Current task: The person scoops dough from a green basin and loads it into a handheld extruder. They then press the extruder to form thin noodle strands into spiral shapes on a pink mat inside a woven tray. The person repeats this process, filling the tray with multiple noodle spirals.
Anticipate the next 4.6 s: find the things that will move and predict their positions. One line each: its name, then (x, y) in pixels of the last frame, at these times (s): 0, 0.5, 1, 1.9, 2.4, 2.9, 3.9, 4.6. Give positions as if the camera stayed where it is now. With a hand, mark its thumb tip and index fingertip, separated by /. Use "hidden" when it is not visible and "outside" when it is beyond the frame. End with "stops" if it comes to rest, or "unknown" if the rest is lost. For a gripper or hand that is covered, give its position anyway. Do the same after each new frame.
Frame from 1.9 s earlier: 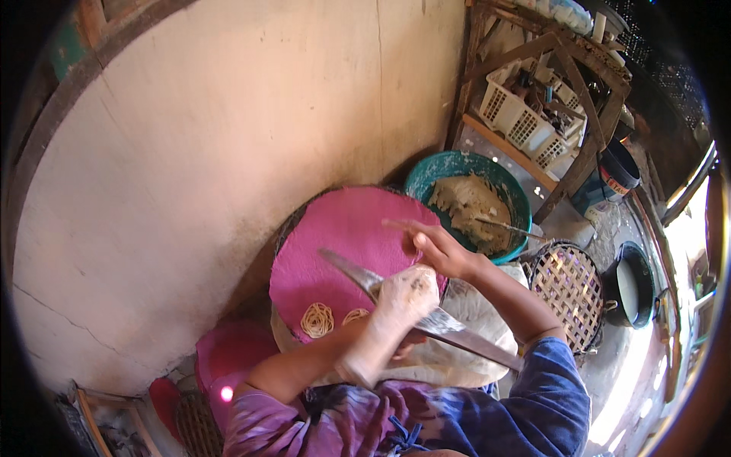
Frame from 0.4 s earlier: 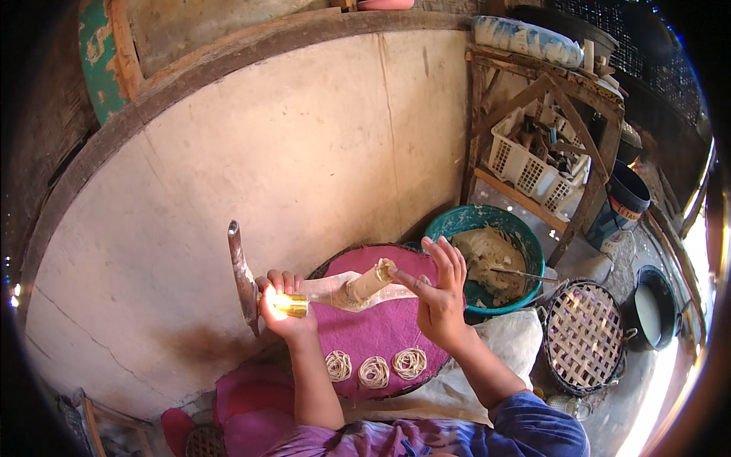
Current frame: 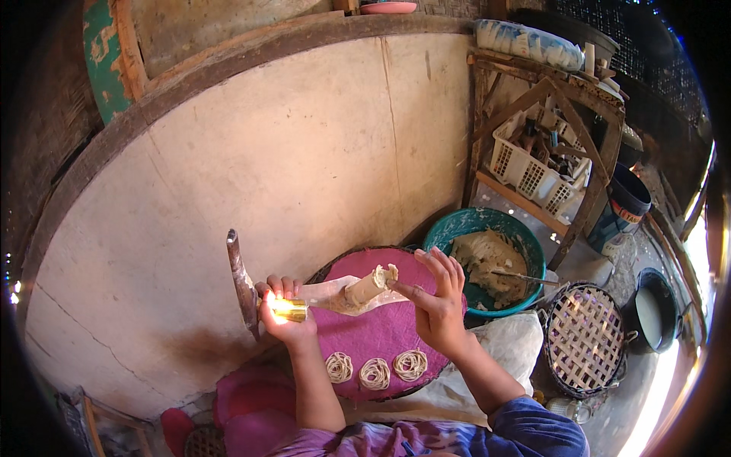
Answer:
dark-handled extruder barrel with brass nozzle: (260, 302) (259, 304) (259, 306) (262, 305) (233, 305) (260, 270) (329, 307) (340, 293)
T-shaped wooden plunger: (356, 295) (357, 297) (358, 300) (360, 301) (340, 294) (301, 297) (280, 287) (281, 285)
thin metal dough spatula: (527, 278) (527, 278) (527, 278) (527, 278) (527, 278) (527, 278) (507, 260) (492, 282)
left hand: (266, 295)/(270, 297) (265, 296)/(270, 296) (266, 297)/(271, 299) (267, 298)/(273, 296) (245, 297)/(248, 299) (283, 277)/(261, 246) (333, 319)/(308, 276) (338, 294)/(325, 268)
right hand: (419, 298)/(395, 284) (407, 294)/(400, 283) (403, 300)/(403, 289) (402, 301)/(402, 290) (465, 280)/(471, 277) (555, 293)/(533, 303) (507, 275)/(508, 274) (502, 296)/(505, 295)

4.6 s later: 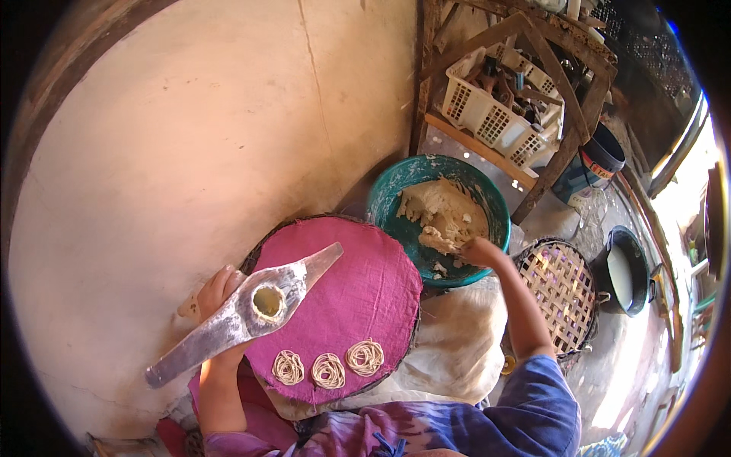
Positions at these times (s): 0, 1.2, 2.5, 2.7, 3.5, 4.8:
dark-handled extruder barrel with brass nozzle: (265, 302) (238, 270) (230, 242) (200, 260) (304, 343) (402, 306)
T-shaped wooden plunger: (196, 306) hidden (188, 316) (222, 317) (418, 296) (426, 274)
thin metal dough spatula: (450, 246) (251, 353) (297, 283) (422, 227) (481, 234) (481, 234)
left hand: (264, 301)/(241, 275) (253, 266)/(236, 256) (247, 246)/(234, 230) (223, 253)/(200, 240) (330, 348)/(320, 322) (324, 211)/(355, 199)
right hand: (462, 257)/(466, 255) (356, 304)/(322, 286) (355, 310)/(341, 292) (443, 245)/(442, 231) (416, 346)/(410, 295) (474, 293)/(448, 322)

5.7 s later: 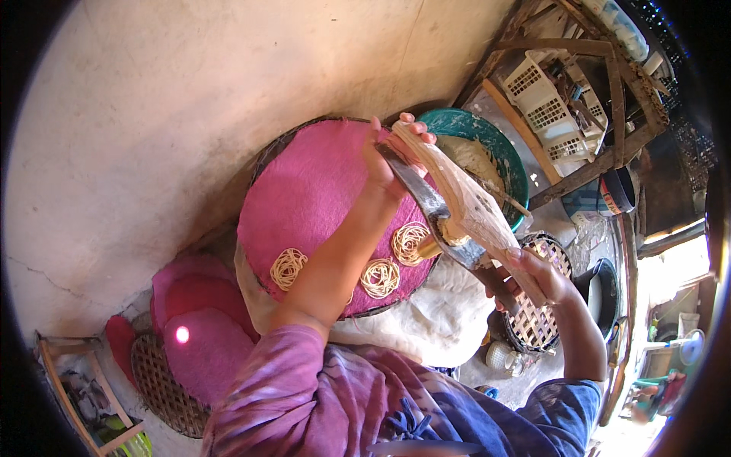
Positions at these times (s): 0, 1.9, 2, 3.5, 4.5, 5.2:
dark-handled extruder barrel with brass nozzle: (448, 232) (398, 220) (400, 220) (305, 216) (292, 219) (260, 214)
T-shaped wooden plunger: (471, 208) (413, 198) (414, 198) (320, 189) (300, 195) (260, 186)
left hand: (369, 116)/(401, 120) (299, 117)/(320, 126) (302, 118)/(321, 128) (201, 133)/(220, 136) (161, 140)/(171, 155) (154, 160)/(169, 164)
right hand: (512, 248)/(486, 265) (463, 210)/(450, 234) (465, 206)/(450, 230) (381, 201)/(385, 224) (339, 208)/(329, 218) (302, 176)/(320, 212)

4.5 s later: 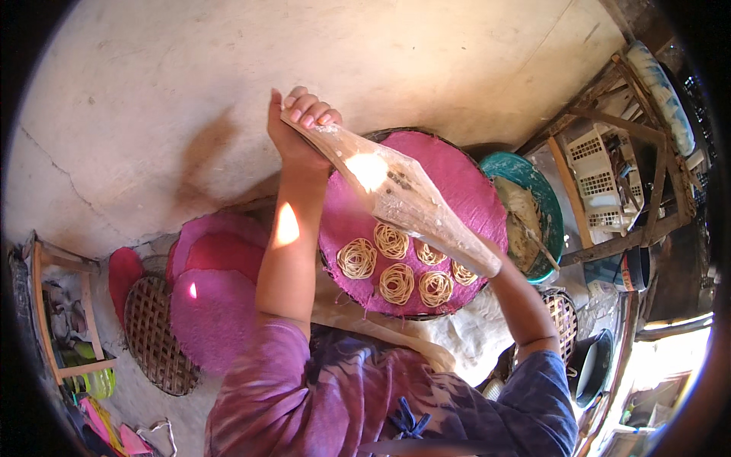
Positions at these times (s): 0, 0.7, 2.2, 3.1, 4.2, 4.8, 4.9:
dark-handled extruder barrel with brass nozzle: (383, 211) (357, 197) hidden (361, 179) (378, 174) (344, 152) (347, 150)
T-shaped wooden plunger: (397, 192) (366, 171) (347, 178) (374, 155) (391, 153) stops
left hand: (270, 89)/(282, 108) (253, 107)/(270, 116) (194, 107)/(205, 134) (253, 109)/(274, 120) (296, 110)/(326, 117) (367, 152)/(364, 163) (367, 152)/(363, 162)
right hand: (428, 214)/(408, 221) (413, 176)/(408, 213) (345, 201)/(331, 186) (413, 148)/(423, 190) (429, 152)/(437, 189) (428, 165)/(430, 190) (429, 164)/(430, 187)

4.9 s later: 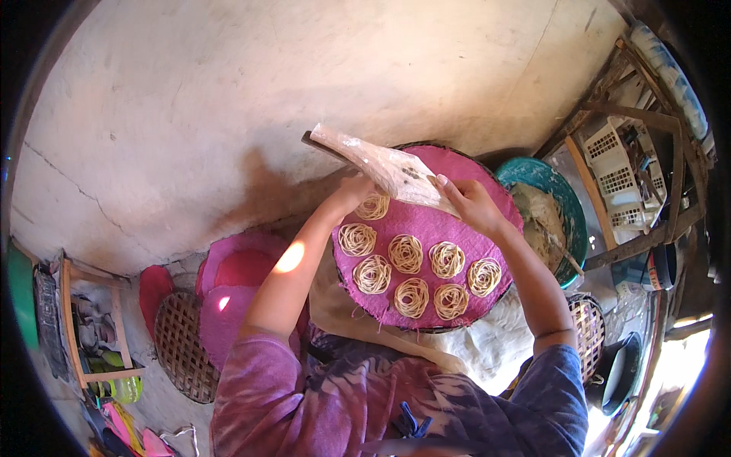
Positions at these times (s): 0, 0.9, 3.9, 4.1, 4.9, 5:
dark-handled extruder barrel with brass nozzle: (360, 169) (556, 229) hidden (410, 44) (373, 133) (392, 138)
T-shaped wooden plunger: (402, 175) (595, 213) hidden (447, 93) (412, 161) (429, 162)
thin metal dough spatula: (565, 254) (565, 254) (565, 254) (561, 249) (544, 231) (529, 223)
left hand: (380, 170)/(378, 179) (321, 252)/(299, 231) unknown
right hand: (438, 179)/(444, 200) (579, 265)/(544, 262) (607, 225)/(603, 219) (567, 254)/(574, 252) (543, 238)/(544, 233) (533, 237)/(535, 232)

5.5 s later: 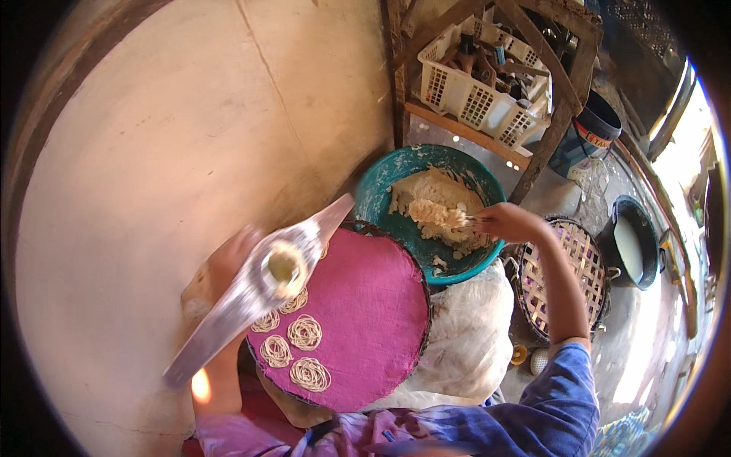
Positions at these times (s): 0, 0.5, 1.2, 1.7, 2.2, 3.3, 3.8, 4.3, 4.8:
dark-handled extruder barrel with brass nozzle: (281, 267) (340, 266) (264, 273) (317, 279) (282, 245) (165, 281) (306, 356) (335, 365) (356, 358)
T-shaped wooden plunger: (199, 295) (244, 284) (227, 299) (215, 311) (220, 339) (300, 332) (372, 313) (354, 341) (375, 332)
thin metal dough spatula: (459, 218) (388, 258) (339, 278) (355, 278) (306, 221) (479, 229) stops
left hand: (280, 266)/(263, 247) (343, 256)/(331, 248) (286, 274)/(270, 251) (314, 266)/(300, 250) (306, 248)/(285, 221) (160, 284)/(170, 281) (326, 357)/(315, 322) (369, 397)/(380, 364) (257, 280)/(283, 275)
right hand: (480, 229)/(480, 229) (423, 270)/(410, 251) (426, 298)/(383, 274) (418, 293)/(373, 273) (370, 286)/(347, 252) (390, 285)/(342, 306) (387, 371)/(385, 294) (400, 384)/(386, 351) (421, 328)/(416, 369)

